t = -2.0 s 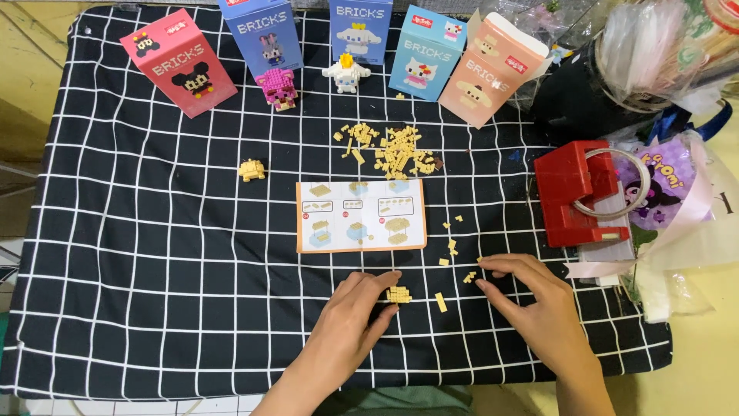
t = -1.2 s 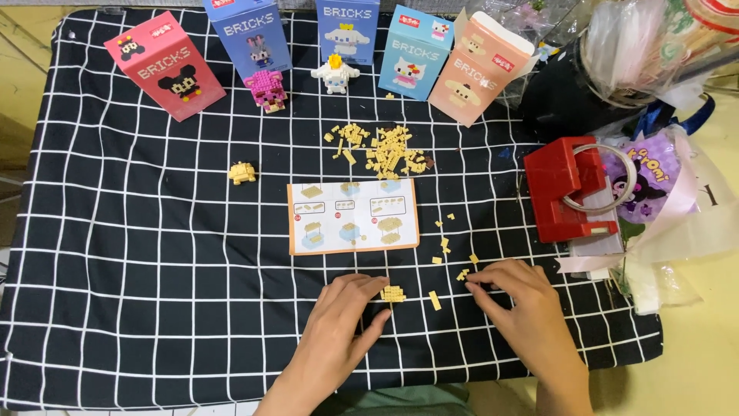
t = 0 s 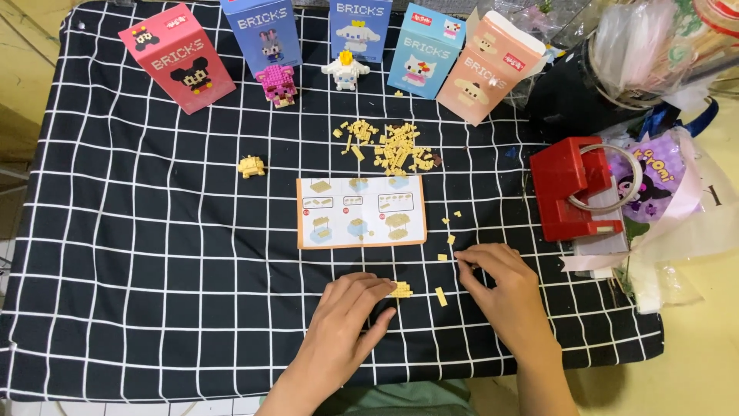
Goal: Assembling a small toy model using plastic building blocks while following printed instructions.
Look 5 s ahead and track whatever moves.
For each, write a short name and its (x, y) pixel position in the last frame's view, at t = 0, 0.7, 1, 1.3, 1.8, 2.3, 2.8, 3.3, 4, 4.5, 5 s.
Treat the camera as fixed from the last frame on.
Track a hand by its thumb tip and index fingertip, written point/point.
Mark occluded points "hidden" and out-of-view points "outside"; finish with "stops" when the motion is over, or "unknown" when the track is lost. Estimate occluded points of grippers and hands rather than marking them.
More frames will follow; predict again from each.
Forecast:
tiny yellow corner brick: (455, 255) (406, 299) (406, 297) hidden hidden hidden hidden hidden hidden (406, 301) (407, 305)
right hand: (459, 268)/(457, 254) (409, 309)/(414, 308) (409, 305)/(412, 303) (412, 304)/(414, 299) (411, 303)/(411, 294) (413, 304)/(412, 299) (412, 303)/(411, 299) (407, 299)/(412, 299) (409, 299)/(412, 303) (412, 301)/(411, 290) (410, 296)/(411, 291)

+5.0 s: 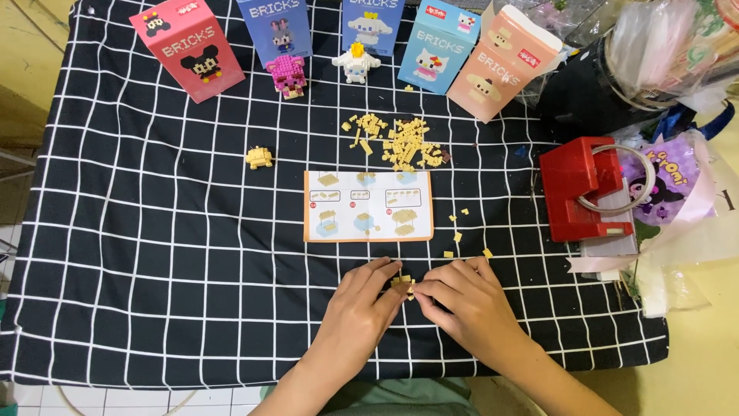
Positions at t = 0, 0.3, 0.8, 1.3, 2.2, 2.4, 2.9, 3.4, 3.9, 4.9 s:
left hand: (404, 298)/(405, 280) (405, 297)/(406, 281) (408, 299)/(407, 280) (413, 302)/(413, 282) (420, 316)/(428, 304) (420, 318)/(428, 305) (422, 320)/(429, 299) (401, 301)/(403, 267) (405, 298)/(412, 271) (408, 295)/(410, 274)
right hand: (415, 292)/(417, 287) (416, 295)/(416, 289) (418, 296)/(414, 289) (425, 296)/(420, 293) (436, 312)/(429, 307) (435, 316)/(428, 308) (436, 317)/(430, 310) (419, 301)/(416, 291) stops

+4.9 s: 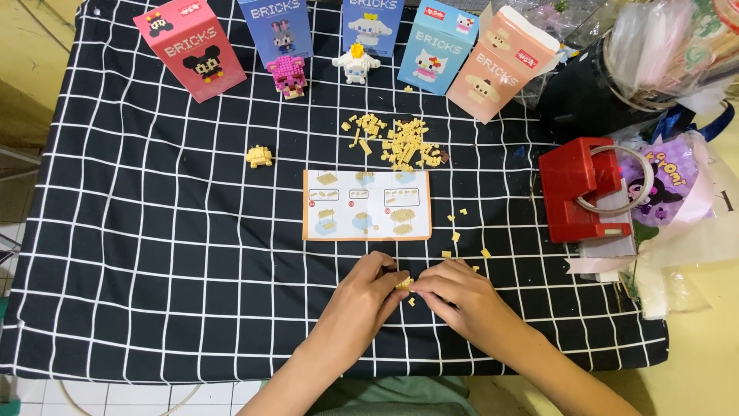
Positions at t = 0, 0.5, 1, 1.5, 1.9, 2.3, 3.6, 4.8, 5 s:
yellow brick assembly: (404, 283) (405, 282) (408, 284) (411, 282) (413, 282) (415, 282) (416, 256) (420, 248) (420, 249)
left hand: (406, 293)/(408, 273) (406, 292)/(408, 275) (407, 291)/(408, 274) (408, 288)/(410, 272) (409, 285)/(408, 272) (408, 284)/(410, 269) (417, 259)/(421, 254) (418, 250)/(423, 233) (418, 253)/(422, 240)
right hand: (419, 297)/(409, 289) (418, 296)/(407, 292) (417, 296)/(409, 287) (417, 295)/(410, 281) (421, 290)/(408, 277) (421, 286)/(410, 277) (422, 255)/(405, 254) (422, 249)/(411, 245) (422, 250)/(411, 248)

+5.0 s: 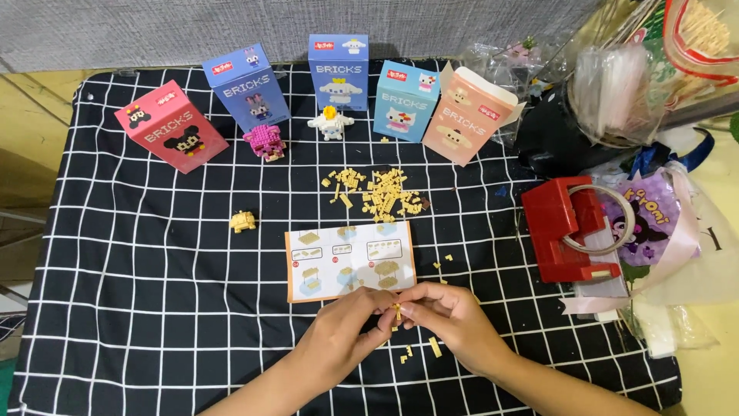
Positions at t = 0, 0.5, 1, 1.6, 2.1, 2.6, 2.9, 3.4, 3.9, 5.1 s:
yellow brick assembly: (398, 312) (398, 315) (397, 314) (399, 321) (408, 336) (398, 340) (392, 342) (384, 339) (388, 332) (390, 334)
left hand: (393, 321)/(396, 307) (391, 327)/(394, 311) (396, 327)/(391, 293) (385, 337)/(397, 325) (393, 365)/(406, 354) (399, 356)/(400, 351) (389, 364)/(395, 358) (381, 359)/(378, 340) (391, 357)/(376, 348) (384, 373)/(381, 348)
right hand: (403, 310)/(393, 306) (401, 315)/(390, 310) (401, 318)/(394, 312) (404, 322)/(397, 320) (411, 330)/(407, 325) (421, 339)/(417, 335) (420, 344)/(413, 334) (394, 350)/(388, 336) (394, 335)/(389, 327) (399, 351)/(402, 344)

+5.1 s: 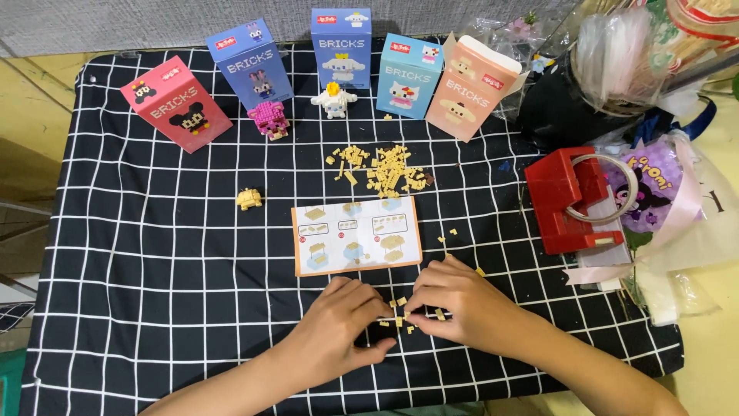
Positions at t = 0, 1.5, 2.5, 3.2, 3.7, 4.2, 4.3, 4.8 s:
left hand: (394, 342)/(390, 317) (399, 321)/(391, 303) (398, 321)/(391, 299) (397, 319)/(392, 298) (396, 319)/(392, 297) (392, 328)/(386, 303) (387, 331)/(380, 308) (371, 318)/(366, 317)
right hand: (407, 320)/(411, 313) (407, 319)/(403, 300) (402, 320)/(400, 300) (404, 317)/(401, 308) (408, 316)/(414, 307) (421, 331)/(424, 324) (421, 338)/(422, 325) (416, 325)/(422, 325)

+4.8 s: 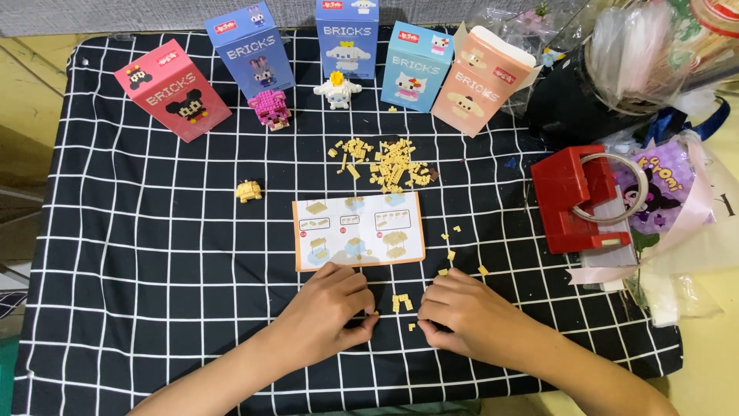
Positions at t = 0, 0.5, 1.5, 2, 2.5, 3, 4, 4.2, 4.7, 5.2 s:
left hand: (373, 316)/(368, 315) (385, 323)/(385, 309) (390, 322)/(392, 306) (394, 317)/(392, 295) (396, 315)/(393, 297) (401, 313)/(390, 296) (402, 316)/(389, 298) (402, 318)/(389, 297) (388, 327)/(384, 300) (407, 327)/(408, 300)
right hand: (419, 324)/(425, 323) (408, 325)/(401, 318) (405, 319)/(403, 304) (415, 316)/(407, 295) (411, 315)/(409, 298) (411, 315)/(408, 298) (411, 317)/(409, 299) (412, 318)/(407, 296) (443, 324)/(448, 323) (438, 303)/(433, 293)

